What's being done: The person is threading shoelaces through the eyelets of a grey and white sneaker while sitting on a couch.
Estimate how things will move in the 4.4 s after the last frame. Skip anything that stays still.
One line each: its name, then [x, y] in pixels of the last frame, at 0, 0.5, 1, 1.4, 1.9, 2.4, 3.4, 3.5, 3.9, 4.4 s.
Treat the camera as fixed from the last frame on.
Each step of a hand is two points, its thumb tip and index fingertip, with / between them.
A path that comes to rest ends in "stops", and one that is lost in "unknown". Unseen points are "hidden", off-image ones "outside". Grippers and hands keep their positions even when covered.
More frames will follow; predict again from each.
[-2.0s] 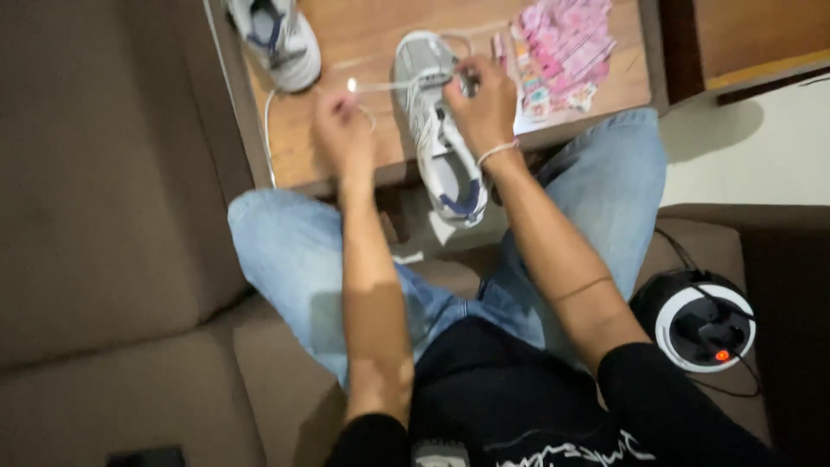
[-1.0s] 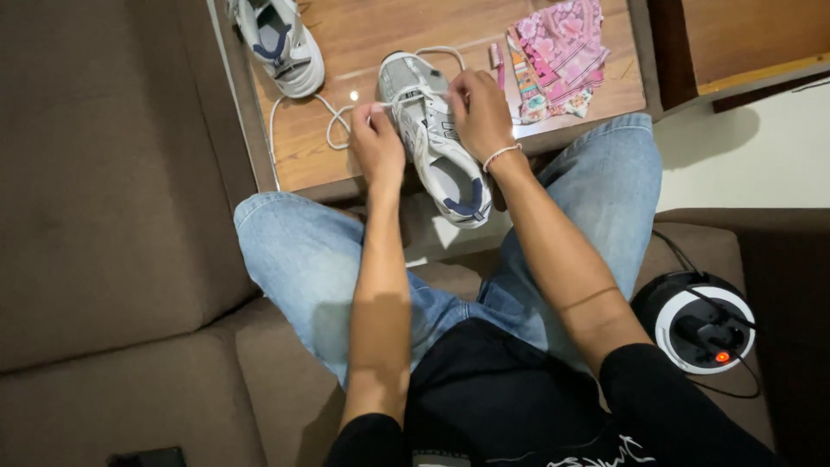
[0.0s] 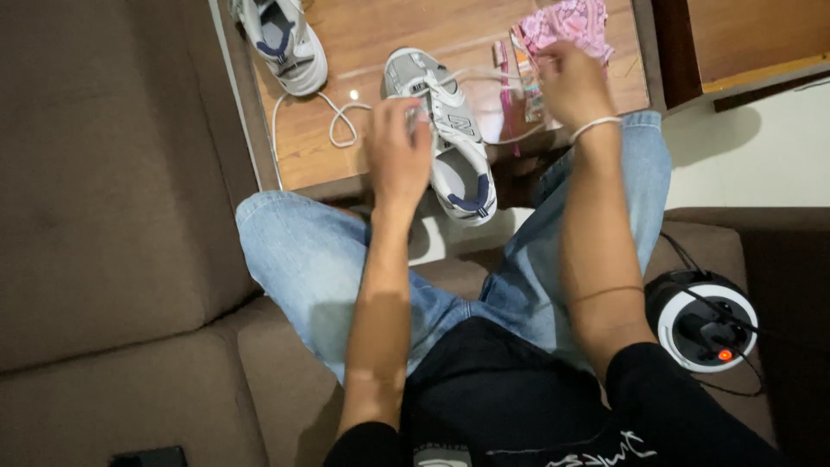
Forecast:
white shoelace: [449, 80] [449, 78] [442, 81] [420, 94] [437, 88] [462, 84] [442, 83] [434, 87] [424, 96] [425, 91]
left hand: [418, 117]/[419, 104] [453, 138]/[444, 117] [456, 136]/[446, 120] [428, 141]/[433, 108] [424, 139]/[436, 114] [440, 110]/[443, 57] [436, 118]/[418, 110] [419, 109]/[421, 99] [415, 115]/[419, 104] [416, 107]/[416, 95]
right hand: [544, 65]/[534, 55] [549, 114]/[550, 116] [506, 57]/[489, 45] [437, 91]/[433, 86] [486, 72]/[479, 79] [486, 81]/[477, 82] [471, 68]/[464, 71] [447, 90]/[441, 95] [436, 100]/[430, 98] [440, 101]/[436, 84]

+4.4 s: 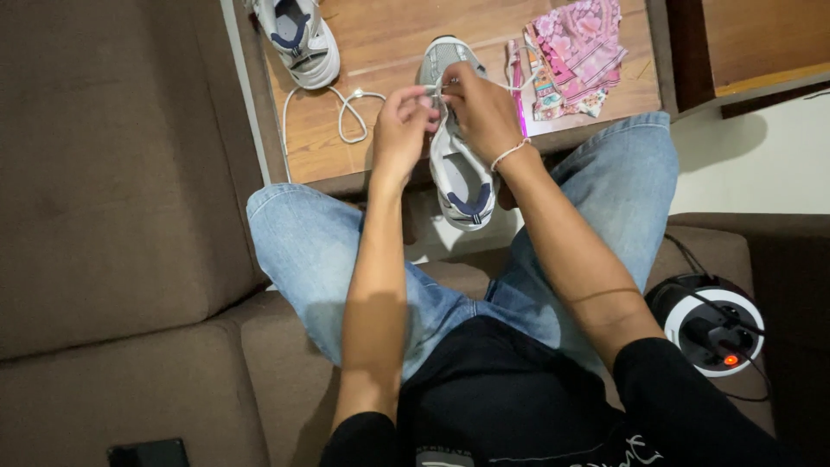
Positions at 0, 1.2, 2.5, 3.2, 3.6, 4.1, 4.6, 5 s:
white shoelace: [436, 88] [442, 96] [428, 87] [428, 86] [415, 84] [368, 84] [386, 92] [454, 89]
left hand: [426, 104]/[427, 92] [435, 111]/[436, 106] [364, 117]/[376, 137] [390, 88]/[394, 119] [367, 79]/[372, 80] [70, 89]/[87, 61] [40, 52]/[118, 43] [444, 92]/[458, 83]
right hand: [450, 98]/[447, 81] [455, 100]/[446, 105] [504, 105]/[504, 91] [487, 114]/[486, 94] [490, 113]/[490, 102] [486, 112]/[490, 104] [472, 108]/[483, 103] [474, 89]/[476, 90]

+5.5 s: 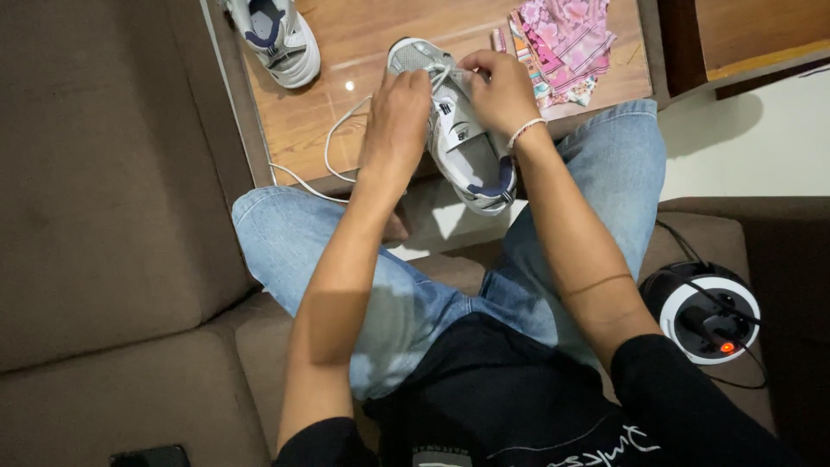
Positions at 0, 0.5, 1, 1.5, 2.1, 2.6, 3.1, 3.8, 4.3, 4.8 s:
white shoelace: [437, 74] [439, 77] [437, 80] [445, 78] [449, 80] [444, 78] [440, 79] [462, 87] [449, 91] [447, 82]
left hand: [419, 99]/[425, 99] [438, 105]/[423, 104] [400, 107]/[405, 107] [444, 84]/[442, 87] [445, 84]/[442, 83] [442, 91]/[446, 84] [433, 92]/[434, 72] [440, 112]/[445, 78] [436, 117]/[446, 81] [437, 110]/[427, 68]
right hand: [470, 75]/[458, 75] [465, 77]/[456, 77] [466, 82]/[452, 78] [464, 77]/[456, 81] [461, 77]/[453, 84] [460, 80]/[449, 82] [450, 81]/[444, 80] [510, 23]/[523, 52] [466, 78]/[460, 87] [538, 28]/[525, 14]

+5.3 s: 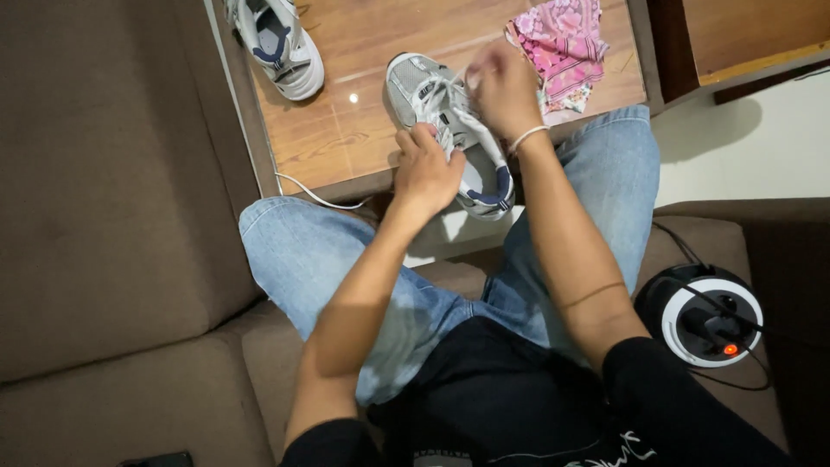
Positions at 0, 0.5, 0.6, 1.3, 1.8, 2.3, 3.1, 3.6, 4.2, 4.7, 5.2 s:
grey and white sneaker: [450, 135] [466, 136] [461, 133] [456, 125] [459, 125] [440, 126] stops
white shoelace: [447, 93] [463, 90] [456, 85] [442, 84] [465, 86] [448, 56] [452, 45] [435, 82] [421, 95] [420, 96] [426, 91]
left hand: [460, 155]/[433, 136] [448, 118]/[436, 113] [441, 127]/[429, 113] [401, 116]/[403, 115] [470, 120]/[441, 77] [409, 123]/[407, 106] [462, 112]/[455, 63] [397, 114]/[408, 106] [405, 116]/[412, 103] [403, 104]/[422, 107] [415, 102]/[419, 101]
right hand: [491, 69]/[481, 70] [483, 57]/[489, 58] [477, 54]/[483, 56] [493, 73]/[487, 65] [502, 77]/[489, 39] [516, 126]/[512, 114] [473, 65]/[480, 29] [465, 60]/[453, 64] [429, 101]/[421, 98] [430, 101]/[422, 95] [429, 99]/[435, 102]

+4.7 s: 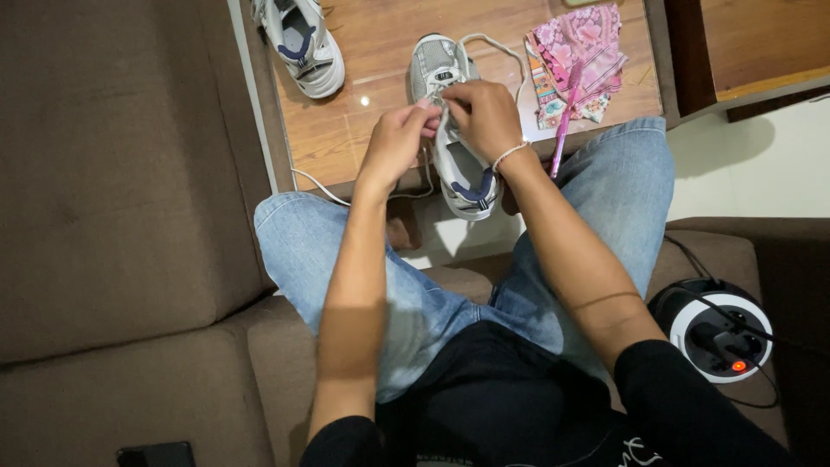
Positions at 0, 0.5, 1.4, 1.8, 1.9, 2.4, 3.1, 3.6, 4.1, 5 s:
white shoelace: [440, 97] [445, 92] [446, 86] [427, 101] [433, 100] [434, 91] [446, 80] [433, 89] [419, 86] [435, 82]
left hand: [423, 104]/[441, 108] [434, 103]/[438, 102] [432, 103]/[427, 103] [364, 149]/[355, 150] [382, 122]/[384, 109] [366, 124]/[361, 134] [433, 104]/[432, 109] [410, 111]/[410, 139] [334, 97]/[338, 106] [450, 120]/[452, 110]
right hand: [449, 103]/[441, 97] [448, 101]/[454, 104] [469, 119]/[462, 104] [489, 101]/[481, 89] [486, 104]/[480, 91] [505, 94]/[500, 79] [498, 88]/[493, 75] [491, 89]/[486, 78] [491, 89]/[484, 80] [467, 83]/[455, 101]

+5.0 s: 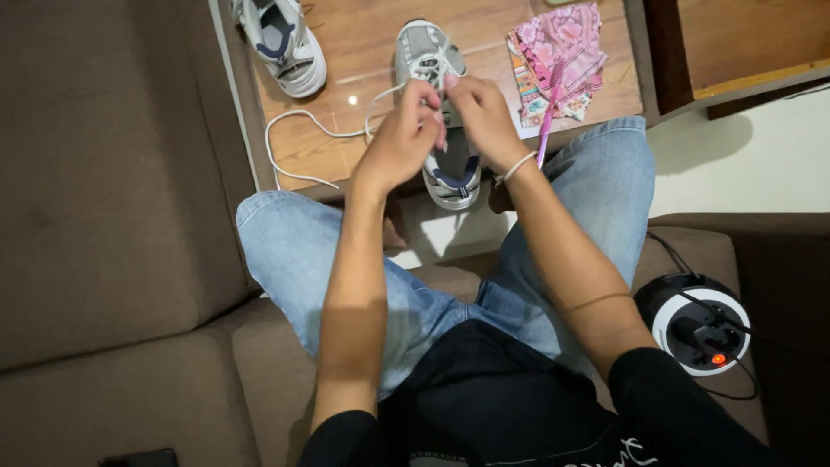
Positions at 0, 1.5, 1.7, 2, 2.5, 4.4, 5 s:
white shoelace: [415, 80] [411, 110] [416, 97] [422, 80] [430, 70] [445, 79] [432, 73]
left hand: [431, 118]/[433, 108] [402, 79]/[416, 80] unknown
right hand: [447, 81]/[437, 99] [456, 163]/[458, 197] [440, 173]/[446, 207] [447, 107]/[453, 81] [464, 76]/[454, 76] outside [478, 49]/[475, 55]

